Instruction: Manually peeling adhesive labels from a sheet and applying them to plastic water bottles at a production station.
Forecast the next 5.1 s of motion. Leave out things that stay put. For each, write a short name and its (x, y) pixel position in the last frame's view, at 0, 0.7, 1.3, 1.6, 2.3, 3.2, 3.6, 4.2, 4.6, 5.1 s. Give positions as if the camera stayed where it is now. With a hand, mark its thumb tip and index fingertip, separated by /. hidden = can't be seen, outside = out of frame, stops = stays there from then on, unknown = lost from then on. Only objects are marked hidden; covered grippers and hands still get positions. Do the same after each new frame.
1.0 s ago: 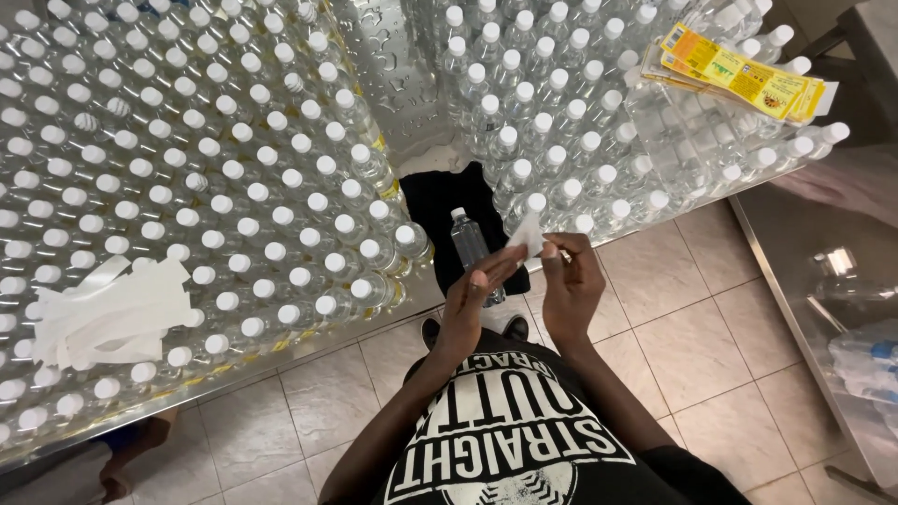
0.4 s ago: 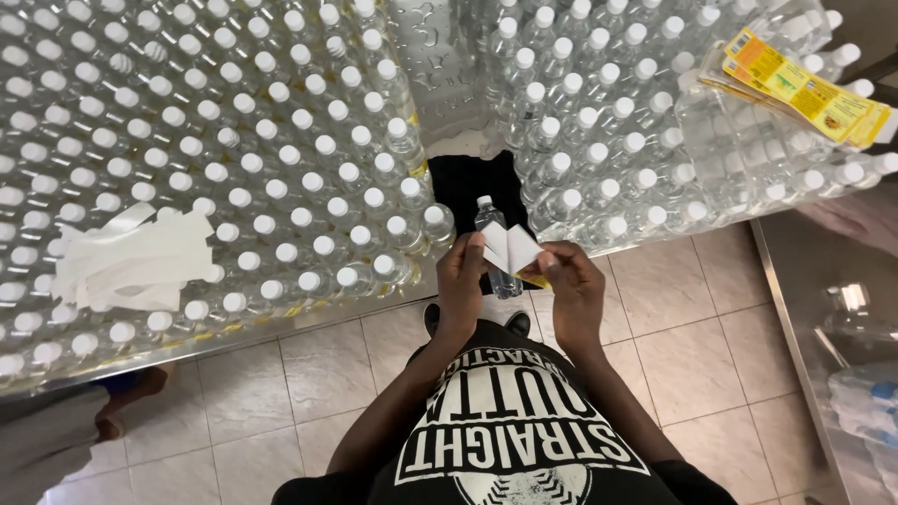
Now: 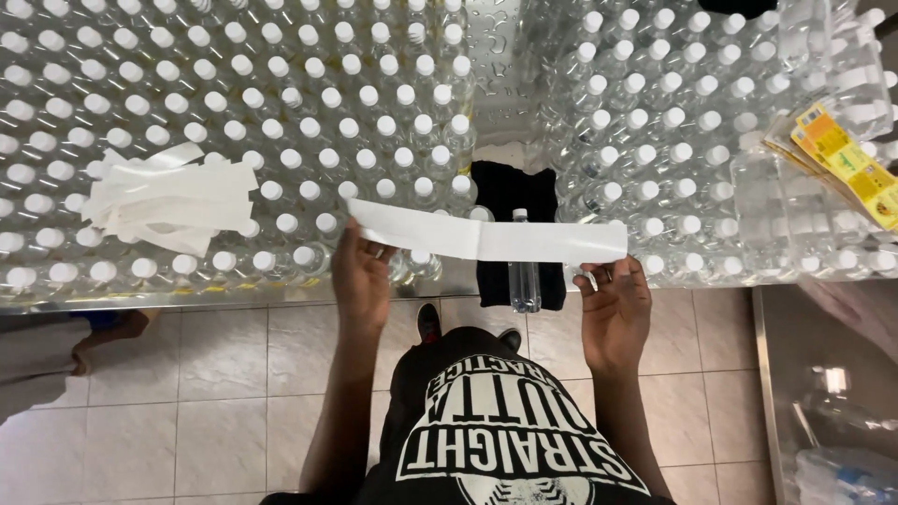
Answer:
clear plastic bottle with white cap: (523, 265) (523, 265) (523, 265) (523, 265) (523, 265) (529, 257) (551, 267) (538, 266) (535, 286) (631, 297)
yellow adhesive label: (553, 243) (535, 233) (509, 295) (533, 292) (531, 289) (529, 289) (564, 300) (563, 299) (551, 321) (576, 264)
white label backing strip: (414, 229) (198, 191) (186, 189) stops
left hand: (349, 225)/(363, 220) (210, 212)/(228, 212) (498, 286)/(495, 261) (523, 291)/(512, 284) (515, 286)/(502, 289) (517, 286)/(505, 289) (530, 289)/(514, 268) (559, 265)/(535, 239) (569, 302)/(548, 258) (569, 323)/(577, 291)
right hand: (627, 266)/(616, 259) (579, 254)/(576, 240) (591, 309)/(578, 292) (564, 319)/(556, 306) (553, 286)/(551, 291) (536, 290)/(546, 293) (557, 319)/(582, 297) (544, 309)/(587, 271) (537, 333)/(556, 286) (596, 299)/(627, 290)

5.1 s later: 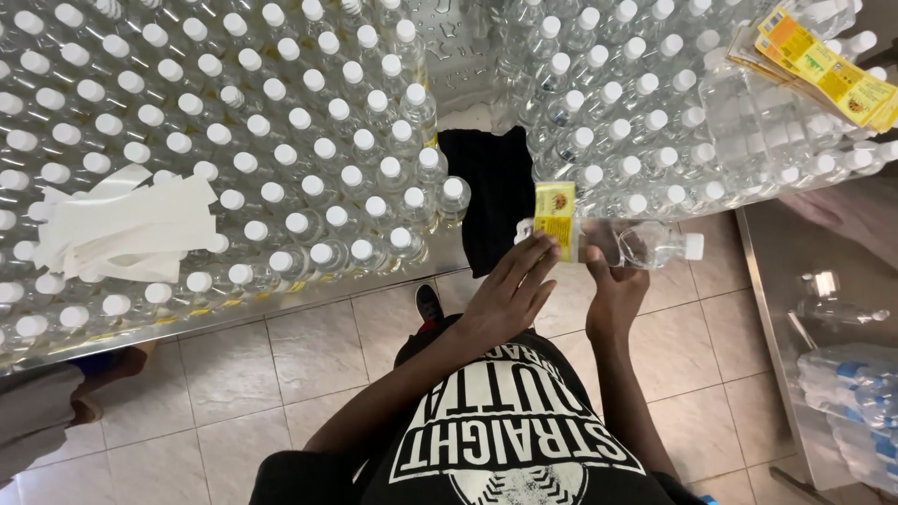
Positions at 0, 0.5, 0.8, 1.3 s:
clear plastic bottle with white cap: (615, 243) (553, 285) (512, 288) (443, 244)
yellow adhesive label: (556, 220) (516, 277) (483, 289) hidden
left hand: (559, 280)/(561, 248) (523, 283)/(522, 246) (501, 310)/(487, 269) (442, 322)/(434, 299)
right hand: (582, 251)/(610, 236) (520, 305)/(550, 250) (493, 312)/(501, 262) (437, 261)/(451, 223)

